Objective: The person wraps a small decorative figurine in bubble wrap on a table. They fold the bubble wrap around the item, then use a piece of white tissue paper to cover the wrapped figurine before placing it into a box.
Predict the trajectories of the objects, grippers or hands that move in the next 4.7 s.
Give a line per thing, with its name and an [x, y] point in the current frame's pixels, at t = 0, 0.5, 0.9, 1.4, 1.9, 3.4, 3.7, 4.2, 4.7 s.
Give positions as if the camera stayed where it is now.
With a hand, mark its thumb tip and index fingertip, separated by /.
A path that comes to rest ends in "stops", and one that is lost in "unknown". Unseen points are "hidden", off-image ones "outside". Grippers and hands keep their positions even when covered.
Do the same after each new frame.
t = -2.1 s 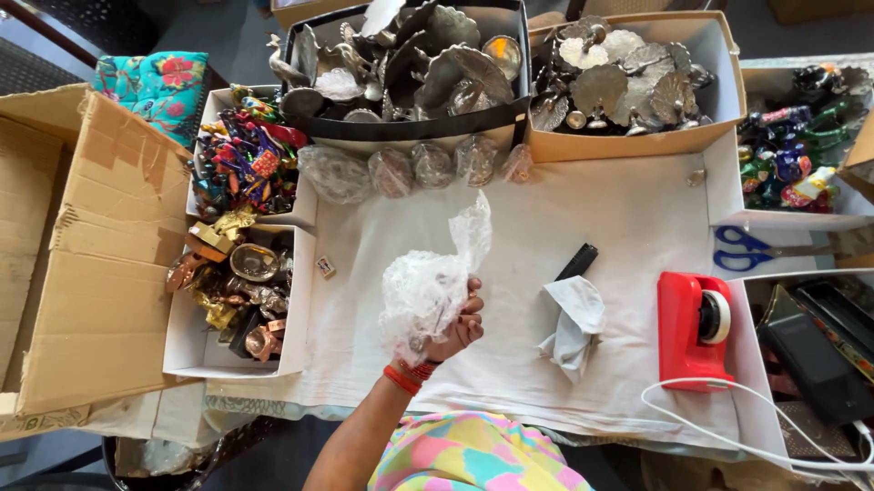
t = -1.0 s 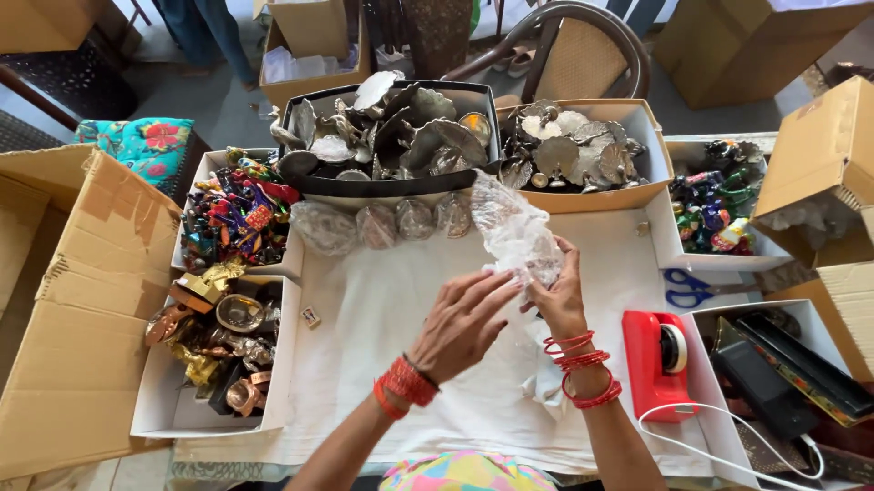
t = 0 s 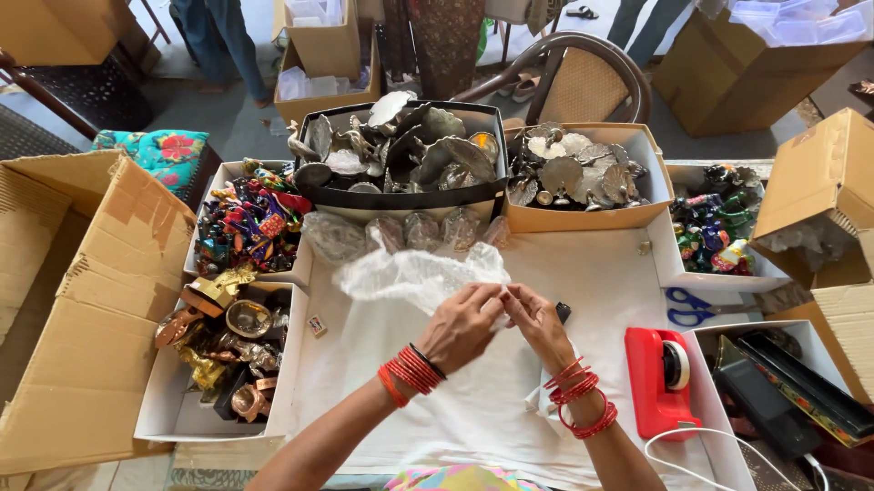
clear bubble wrap sheet: [426, 277] [397, 304] [390, 315] [452, 278] [443, 262] [447, 337] [387, 329] [420, 316] [411, 305]
left hand: [498, 316]/[498, 296] [485, 293]/[483, 271] [480, 295]/[480, 289] [458, 294]/[455, 293] [474, 328]/[449, 291] [456, 320]/[448, 310] [451, 324]/[450, 311] [469, 384]/[474, 378] [424, 332]/[465, 336]
right hand: [512, 293]/[496, 290] [506, 301]/[497, 281] [499, 302]/[514, 283] [535, 283]/[531, 278] [531, 290]/[527, 284] [476, 359]/[469, 327] [474, 349]/[485, 326] [486, 328]/[499, 314] [484, 333]/[489, 337]

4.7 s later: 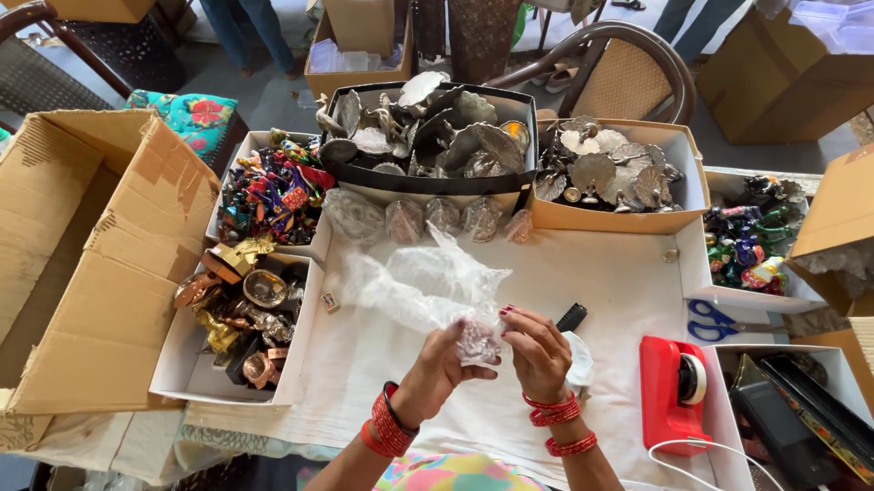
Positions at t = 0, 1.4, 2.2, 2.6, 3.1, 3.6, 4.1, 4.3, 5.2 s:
clear bubble wrap sheet: [434, 293] [413, 308] [440, 304] [413, 338] [457, 376] [450, 378] [450, 369] [444, 360] [413, 337]
left hand: [447, 321]/[487, 329] [486, 346]/[486, 313] [492, 339]/[491, 324] [502, 388]/[476, 358] [487, 315]/[484, 326] [480, 308]/[480, 322] [500, 326]/[499, 335] stops
right hand: [507, 328]/[512, 333] [516, 337]/[520, 333] [518, 345]/[522, 341] [529, 337]/[530, 329] [522, 343]/[519, 332] [529, 336]/[526, 328] [521, 341]/[523, 330] [514, 348]/[534, 301] [518, 348]/[519, 340]

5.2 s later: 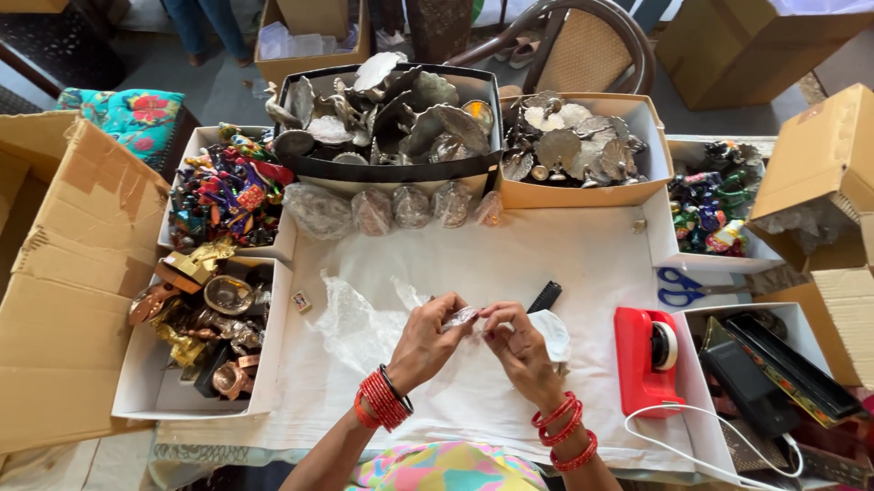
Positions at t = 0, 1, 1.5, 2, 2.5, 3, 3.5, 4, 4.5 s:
clear bubble wrap sheet: [382, 331] [418, 359] [388, 352] [401, 361] [404, 358] [394, 300] [410, 350] [410, 351] [434, 369]
left hand: [473, 317]/[467, 317] [466, 329]/[459, 341] [472, 324]/[465, 335] [468, 321]/[461, 332] [466, 310]/[458, 326] [398, 268]/[404, 277] [440, 292]/[445, 310] [463, 342]/[456, 322] [457, 337]/[466, 325]
right hand: [490, 332]/[490, 325] [487, 345]/[491, 340] [475, 352]/[484, 326] [478, 347]/[486, 318] [477, 342]/[480, 337] [511, 359]/[514, 362] [524, 329]/[522, 323] [524, 321]/[509, 320] [468, 365]/[457, 323]

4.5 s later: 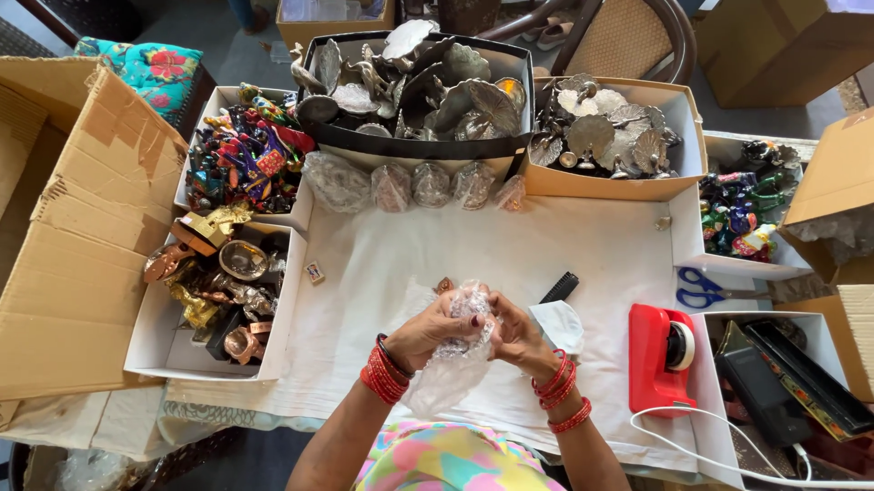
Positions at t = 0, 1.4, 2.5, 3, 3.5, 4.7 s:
clear bubble wrap sheet: [451, 348] [466, 308] [434, 297] [425, 312] [400, 304] [389, 297]
left hand: [480, 318]/[488, 306] [471, 355]/[459, 354] [454, 362]/[473, 337] [466, 381]/[476, 332] [460, 390]/[455, 321] [451, 340]/[454, 321]
right hand: [485, 347]/[475, 304] [503, 342]/[504, 327] [503, 345]/[499, 340] [508, 336]/[519, 321] [558, 311]/[557, 304] [505, 334]/[496, 331]

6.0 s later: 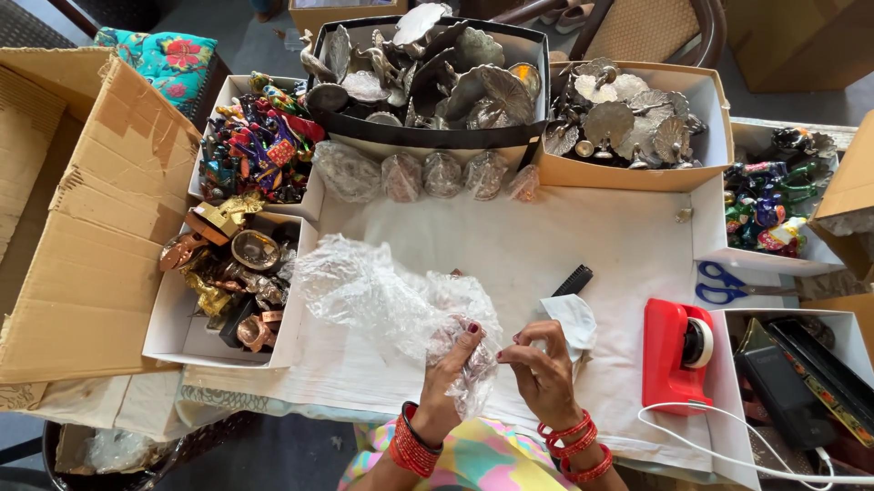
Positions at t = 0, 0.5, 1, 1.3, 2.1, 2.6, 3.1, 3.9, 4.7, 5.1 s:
clear bubble wrap sheet: [403, 307] [424, 314] [425, 307] [383, 330] [385, 321] [385, 311] [386, 305] [379, 306] [381, 320] [396, 318]
left hand: [472, 357]/[479, 324] [479, 353]/[481, 334] [477, 371]/[499, 349] [488, 367]/[500, 345] [495, 352]/[491, 350] [492, 348]/[489, 343] [471, 342]/[482, 335] [474, 342]/[482, 351] [478, 343]/[482, 353] [509, 366]/[504, 351]
right hand: [501, 356]/[500, 353] [512, 355]/[519, 354] [514, 348]/[518, 342] [521, 345]/[525, 325] [517, 346]/[514, 348] [542, 343]/[513, 335] [511, 354]/[510, 355] [505, 359]/[503, 352] [523, 343]/[517, 346] [525, 347]/[518, 346]

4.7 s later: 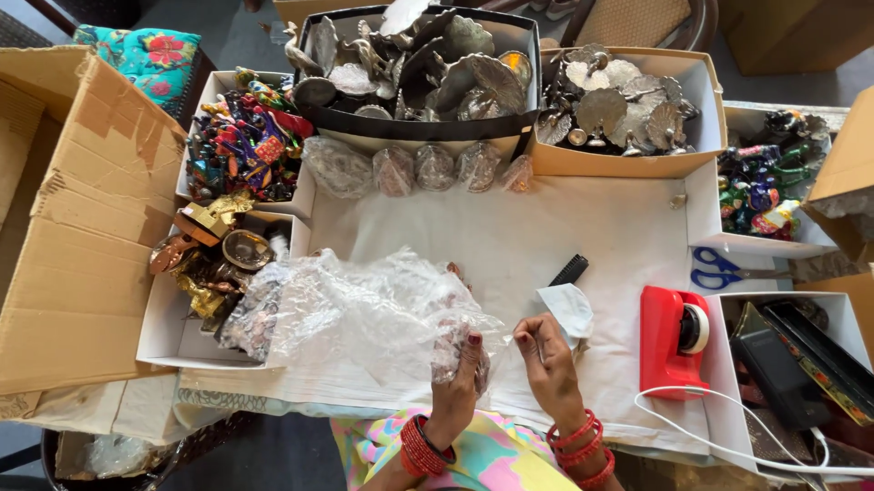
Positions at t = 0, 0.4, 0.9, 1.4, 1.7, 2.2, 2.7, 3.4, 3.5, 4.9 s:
clear bubble wrap sheet: [376, 316] [391, 314] [398, 332] [415, 307] [424, 297] [437, 319] [384, 289] [399, 304] [389, 293] [447, 287]
left hand: [474, 337]/[479, 347] [506, 359]/[500, 344] [502, 350]/[501, 349] [507, 362]/[502, 351] [510, 369]/[507, 343] [499, 392]/[504, 345] [471, 370]/[474, 325] [462, 367]/[460, 340] [462, 364]/[460, 343] [435, 336]/[433, 324]
right hand: [519, 335]/[514, 338] [521, 340]/[514, 338] [526, 337]/[519, 332] [540, 307]/[537, 307] [548, 291]/[546, 291] [546, 275]/[544, 277] [562, 295]/[567, 286] [545, 319]/[537, 311] [550, 319]/[545, 308] [578, 306]/[572, 305]

